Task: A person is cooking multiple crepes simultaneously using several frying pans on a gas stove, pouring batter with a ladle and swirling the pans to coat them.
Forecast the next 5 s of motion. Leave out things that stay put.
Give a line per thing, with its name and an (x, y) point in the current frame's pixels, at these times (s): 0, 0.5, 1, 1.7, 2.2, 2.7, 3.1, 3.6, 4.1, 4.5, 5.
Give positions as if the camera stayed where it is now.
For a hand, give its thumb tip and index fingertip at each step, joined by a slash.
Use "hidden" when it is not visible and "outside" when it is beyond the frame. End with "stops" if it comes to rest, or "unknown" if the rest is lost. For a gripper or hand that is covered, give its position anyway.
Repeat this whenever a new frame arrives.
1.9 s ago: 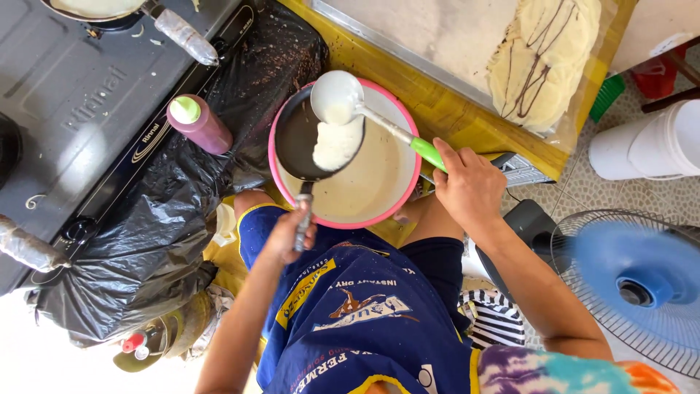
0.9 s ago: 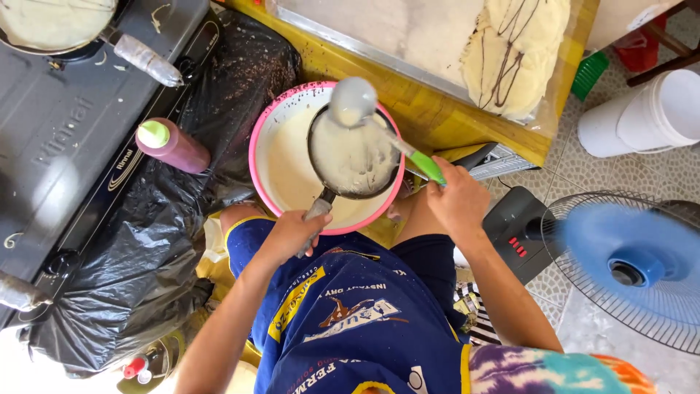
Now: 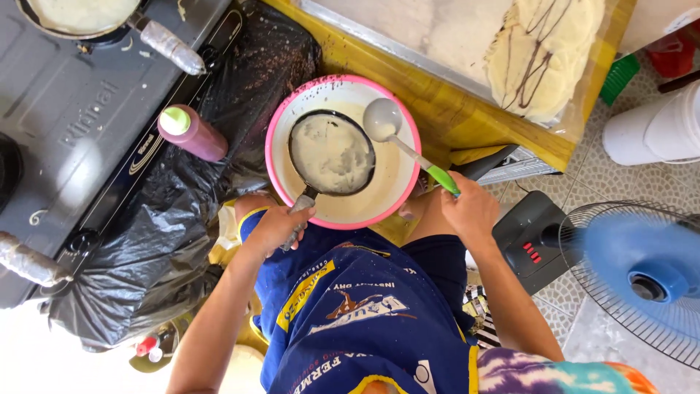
small frying pan with wrapped handle: (331, 153) (364, 155) (332, 152) (331, 150) (318, 151) outside outside (164, 48) stops
small frying pan with wrapped handle: (82, 14) (82, 14) (82, 14) (82, 14) outside outside outside outside outside outside (53, 199)
ladle with green handle: (409, 151) (399, 132) (413, 145) (386, 205) (405, 204) stops
left hand: (312, 211)/(303, 228) (334, 217)/(329, 233) (311, 220)/(290, 228) (280, 208)/(277, 213) (316, 216)/(310, 228) (185, 36)/(203, 57) (142, 18)/(159, 32) (302, 154)/(337, 169) (341, 169)/(349, 179) (374, 168)/(351, 135) (199, 283)/(193, 292)
right hand: (445, 192)/(449, 174) (436, 185)/(439, 160) (445, 187)/(450, 170) (405, 223)/(396, 209) (180, 32)/(190, 44) outside (477, 118)/(448, 109) (555, 105)/(588, 77) (597, 55)/(613, 7) (355, 130)/(333, 149) (185, 170)/(206, 99)

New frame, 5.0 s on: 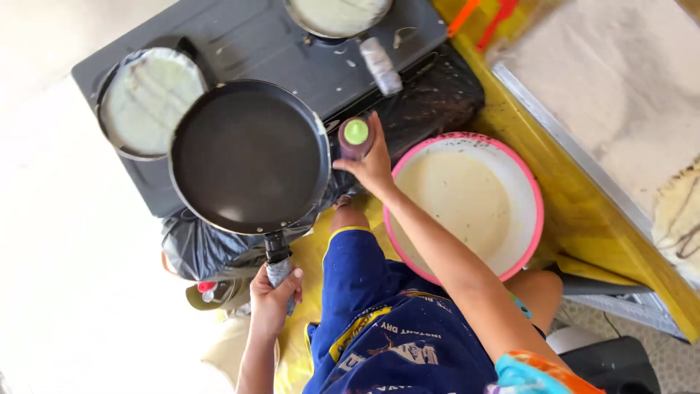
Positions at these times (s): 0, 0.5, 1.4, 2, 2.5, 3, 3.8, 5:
small frying pan with wrapped handle: (249, 156) (405, 207) (396, 161) (396, 135) (395, 116) (630, 393) outside hidden
squeeze bottle with green cap: (357, 138) (469, 250) (508, 167) (361, 122) stops
red spatula: (498, 22) (498, 22) (498, 22) (498, 22) (554, 5) outside outside outside
left hand: (301, 269)/(293, 274) (383, 282)/(374, 290) (378, 263)/(371, 274) unknown
right hand: (331, 166)/(377, 114) (447, 272)/(458, 232) (480, 177)/(514, 144) (471, 71)/(468, 53) (539, 33)/(543, 13) outside outside (487, 24)/(509, 3)

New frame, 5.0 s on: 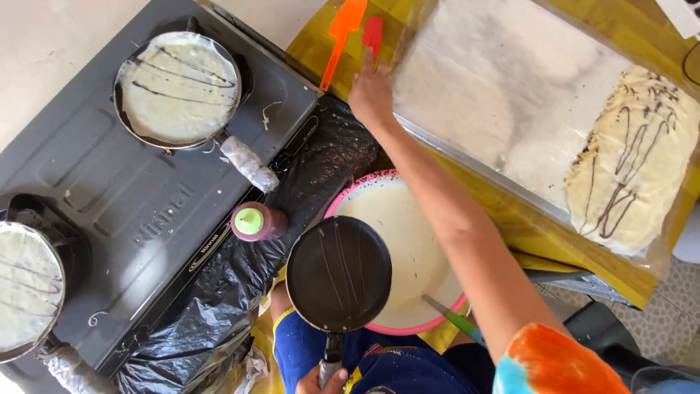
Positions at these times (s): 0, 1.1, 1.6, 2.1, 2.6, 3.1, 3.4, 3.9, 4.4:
small frying pan with wrapped handle: hidden (386, 290) (385, 282) (373, 262) (427, 283) (449, 304) (453, 295) (406, 294) (407, 304)
ladle with green handle: (452, 317) (483, 297) (450, 292) (445, 280) (451, 290) (478, 261) (493, 263) (499, 263) (447, 316)
right hand: (356, 79)/(370, 53) (536, 318)/(532, 303) (516, 328)/(507, 310) (526, 325)/(515, 309) (520, 340)/(512, 321) (521, 318)/(530, 297) (544, 326)/(551, 307) (534, 310)/(539, 288) (472, 334)/(472, 331)

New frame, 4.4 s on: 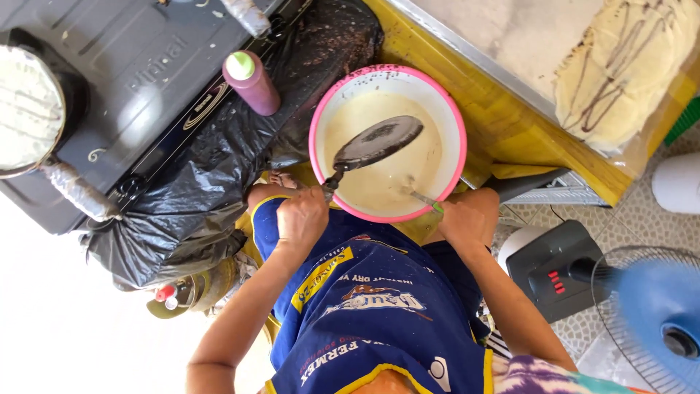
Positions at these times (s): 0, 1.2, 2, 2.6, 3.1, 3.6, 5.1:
small frying pan with wrapped handle: (378, 142) (210, 72) hidden hidden hidden (2, 92) (2, 92)
small frying pan with wrapped handle: (24, 109) outside (557, 74) (642, 44) outside (160, 109) (304, 116)
ladle with green handle: (422, 198) hidden (444, 204) stops
squeeze bottle with green cap: (252, 83) (252, 83) (252, 83) (252, 83) (252, 83) (252, 83) (401, 92)
left hand: (318, 197)/(314, 205) (256, 198)/(261, 209) (139, 108)/(145, 117) unknown
right hand: (443, 213)/(444, 215) (64, 122)/(49, 139) (560, 187)/(551, 195) (609, 142)/(651, 110) (609, 79)/(626, 58) (294, 140)/(305, 149) (374, 109)/(397, 71)

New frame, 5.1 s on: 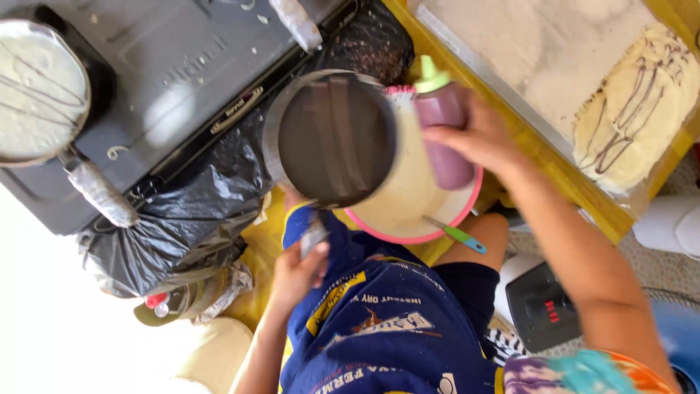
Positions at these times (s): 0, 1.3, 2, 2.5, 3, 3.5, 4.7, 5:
small frying pan with wrapped handle: (334, 138) (388, 155) (378, 132) (386, 126) (418, 174) (428, 161) (405, 166) (392, 150)
ladle with green handle: (454, 233) (482, 198) (460, 155) (463, 159) (469, 163) (487, 164) (442, 225) (461, 233)
squeeze bottle with green cap: (444, 129) (272, 100) stops
left hand: (323, 247)/(323, 267) (349, 222)/(324, 228) (358, 197)/(350, 217) (379, 218)/(382, 232) (392, 212)/(377, 230) (387, 232)/(378, 245) (356, 215)/(342, 224) (347, 209)/(333, 212)
right hand: (415, 143)/(437, 105) (520, 223)/(519, 218) (516, 208)/(509, 187) (533, 217)/(522, 197) (507, 220)/(512, 195) (532, 231)/(538, 207) (458, 240)/(460, 241) (438, 127)/(441, 97)

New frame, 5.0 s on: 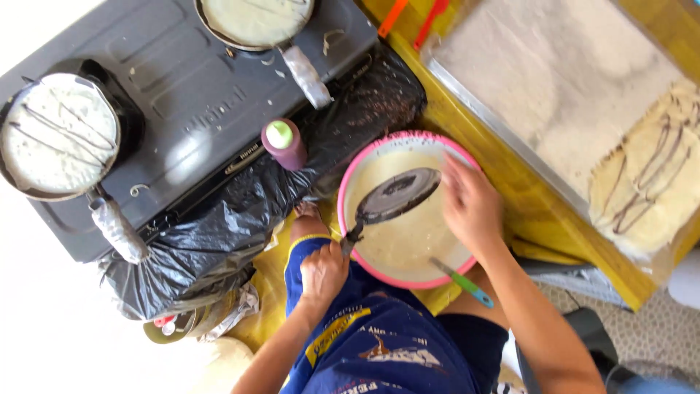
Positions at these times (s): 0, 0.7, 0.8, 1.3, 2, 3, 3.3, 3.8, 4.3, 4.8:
small frying pan with wrapped handle: (255, 16) outside outside (674, 194) outside (189, 168) (213, 217) (405, 237) (409, 229) (126, 234)
small frying pan with wrapped handle: (398, 196) outside outside (276, 11) (267, 49) stops
squeeze bottle with green cap: (284, 144) (284, 144) (284, 144) (284, 144) (284, 144) (284, 144) (299, 153) (453, 232) (487, 266) (288, 146)
left hand: (348, 252)/(335, 254) (316, 84)/(326, 106) (301, 66)/(313, 88) (287, 51)/(309, 69) (368, 170)/(411, 186) (255, 287)/(245, 296) (250, 314)/(246, 330) (372, 302)/(361, 312) (375, 299)/(367, 308) (225, 326)/(223, 331)
right hand: (439, 186)/(443, 159) (489, 102)/(463, 90) (536, 153)/(515, 126) (626, 297)/(602, 268) (653, 257)/outside (304, 187)/(335, 151) (278, 166)/(307, 128) (440, 259)/(452, 225) (457, 276)/(482, 245) (276, 169)/(297, 129)

